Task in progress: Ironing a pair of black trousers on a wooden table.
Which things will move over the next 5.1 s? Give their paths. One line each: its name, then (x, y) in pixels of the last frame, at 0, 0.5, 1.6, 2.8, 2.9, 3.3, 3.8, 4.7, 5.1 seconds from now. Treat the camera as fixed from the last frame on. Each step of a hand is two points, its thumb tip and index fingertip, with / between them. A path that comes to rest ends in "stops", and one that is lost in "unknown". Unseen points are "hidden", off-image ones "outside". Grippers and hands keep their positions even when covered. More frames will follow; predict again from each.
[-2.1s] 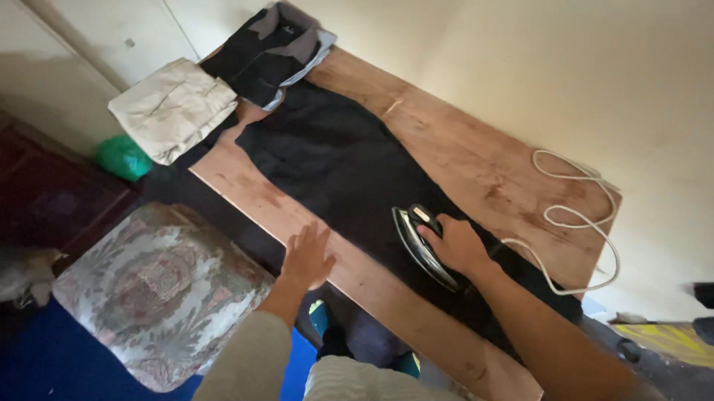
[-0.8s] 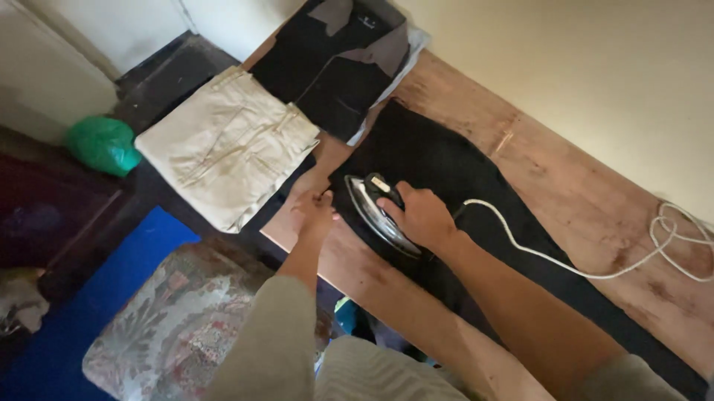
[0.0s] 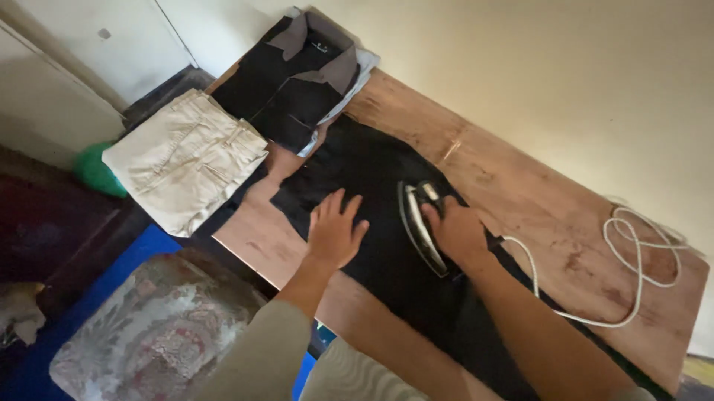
black and silver corded iron: (430, 227) (413, 215) (494, 278) outside outside outside (563, 370) (502, 315) (505, 322)
left hand: (361, 222)/(353, 198) (367, 217)/(357, 201) (376, 182)/(379, 156) (508, 313)/(509, 277) (515, 314)/(514, 276) (521, 325)/(520, 284) (475, 307)/(477, 271) (442, 270)/(455, 247) (441, 265)/(456, 244)
right hand: (426, 210)/(447, 216) (410, 199)/(432, 196) (503, 261)/(520, 285) outside outside outside (563, 372)/(579, 368) (504, 316)/(525, 326) (504, 318)/(524, 323)

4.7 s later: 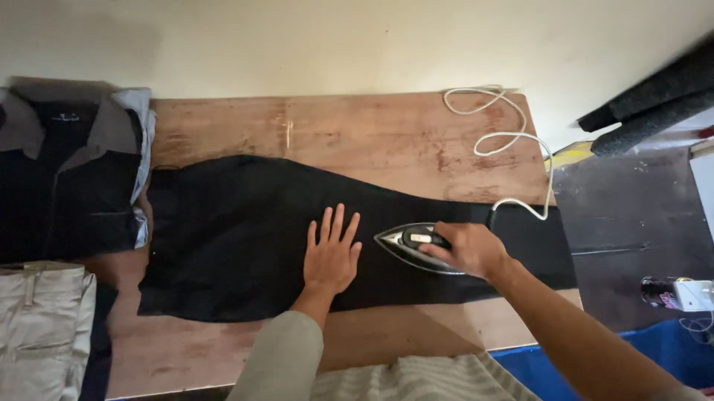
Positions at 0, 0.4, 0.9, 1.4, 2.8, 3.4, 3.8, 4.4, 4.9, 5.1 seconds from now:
black and silver corded iron: (424, 246) (428, 251) (441, 254) (455, 267) (453, 268) (486, 260) (544, 257) (561, 253) (542, 249) (536, 267)
left hand: (359, 245)/(357, 217) (356, 240)/(356, 213) (377, 288)/(351, 263) (375, 308)/(355, 283) (359, 310)/(354, 305) (388, 285)/(373, 267) (426, 281)/(408, 259) (436, 286)/(411, 259) (436, 287)/(410, 259) (429, 283)/(410, 263)
right hand: (425, 247)/(444, 241) (426, 249)/(442, 240) (434, 255)/(436, 235) (453, 271)/(448, 246) (443, 258)/(460, 255) (475, 249)/(489, 246) (537, 247)/(545, 243) (554, 243)/(559, 237) (535, 243)/(539, 234) (534, 266)/(533, 248)

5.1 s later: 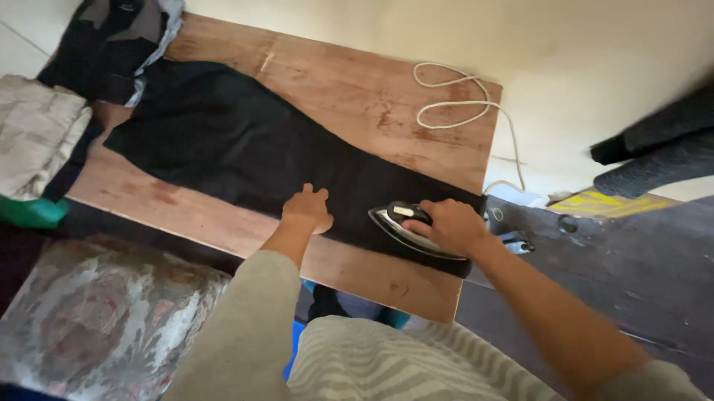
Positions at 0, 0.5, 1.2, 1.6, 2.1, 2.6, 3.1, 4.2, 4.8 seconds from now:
black and silver corded iron: (417, 228) (378, 210) (362, 192) (377, 200) (441, 218) (440, 212) (404, 198) (278, 114) (277, 115)
left hand: (327, 216)/(323, 198) (314, 190)/(309, 186) (297, 177)/(300, 153) (298, 178)/(301, 152) (306, 179)/(305, 151) (345, 207)/(336, 177) (327, 218)/(316, 190) (243, 97)/(251, 87) (240, 86)/(245, 78)
right hand: (406, 220)/(428, 214) (370, 203)/(394, 202) (354, 180)/(376, 194) (374, 187)/(397, 202) (441, 194)/(459, 214) (429, 196)/(454, 206) (390, 185)/(414, 186) (263, 98)/(290, 109) (268, 102)/(293, 111)

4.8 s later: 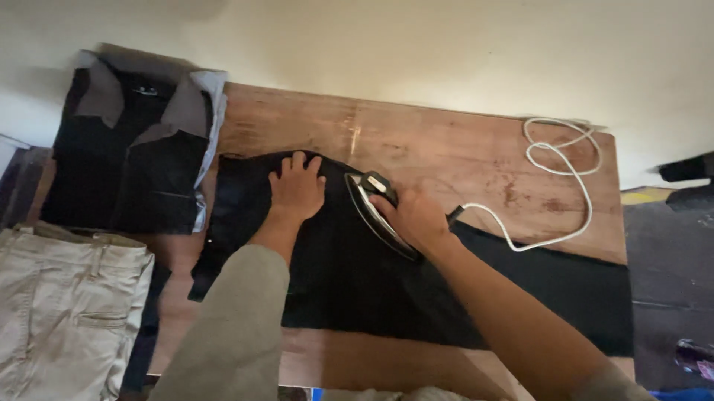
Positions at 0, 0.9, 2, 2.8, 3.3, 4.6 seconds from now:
black and silver corded iron: (384, 213) (601, 312) (619, 321) (555, 301) (539, 307) (521, 321)
left hand: (323, 178)/(318, 163) (432, 249)/(407, 220) (512, 304)/(498, 266) (458, 286)/(458, 250) (457, 287)/(457, 250) (372, 345)/(351, 317)
right hand: (375, 201)/(398, 203) (603, 297)/(615, 300) (618, 304)/(624, 308) (554, 304)/(572, 303) (540, 312)/(561, 308) (513, 314)/(525, 300)

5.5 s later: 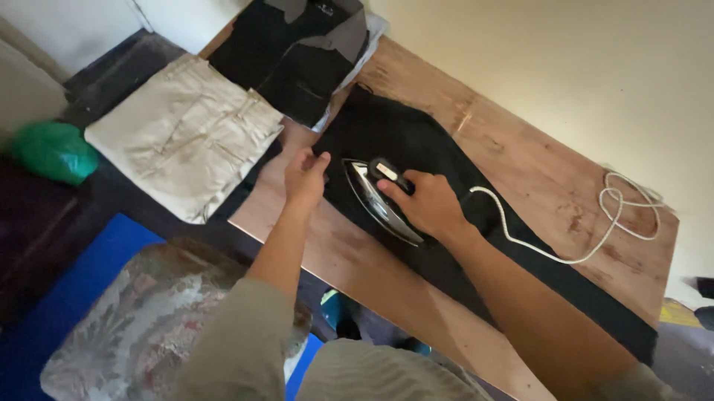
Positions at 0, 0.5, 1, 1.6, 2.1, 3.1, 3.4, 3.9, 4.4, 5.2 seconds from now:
black and silver corded iron: (385, 197) (395, 203) (370, 191) (397, 221) (451, 267) outside (652, 391) (603, 347) (660, 381) (565, 316)
left hand: (323, 153)/(317, 156) (318, 171)/(304, 167) (315, 174)/(308, 172) (310, 167)/(304, 165) (384, 216)/(377, 186) (464, 279)/(465, 241) (523, 298)/(531, 268) (528, 288)/(535, 260) (526, 291)/(531, 262) (488, 286)/(476, 253)
right hand: (383, 182)/(405, 195) (390, 189)/(413, 198) (364, 179)/(388, 179) (388, 212)/(414, 219) (448, 264)/(467, 258) outside (665, 377)/outside (619, 330)/(623, 356) (684, 362)/(683, 390) (562, 309)/(579, 308)

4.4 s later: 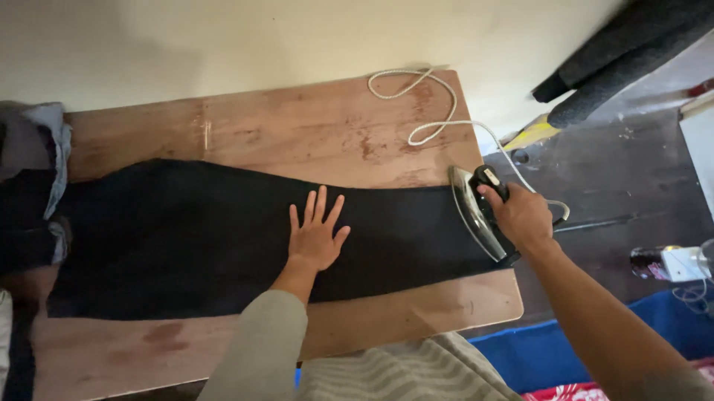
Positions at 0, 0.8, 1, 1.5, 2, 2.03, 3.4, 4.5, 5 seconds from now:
black and silver corded iron: (483, 213) (384, 223) (373, 206) (353, 207) (328, 219) (327, 219) (463, 237) (431, 226) (419, 229)
left hand: (347, 227)/(339, 199) (316, 248)/(290, 228) (302, 228)/(285, 220) (280, 214)/(272, 193) (281, 215)/(274, 186) (280, 214)/(275, 187) (384, 234)/(374, 207) (364, 258)/(358, 213) (350, 254)/(348, 204)
right hand: (482, 187)/(504, 205) (372, 222)/(393, 206) (354, 199)/(380, 194) (346, 205)/(371, 200) (319, 226)/(346, 216) (319, 225)/(346, 215) (462, 238)/(476, 228) (423, 220)/(442, 219) (411, 217)/(434, 231)

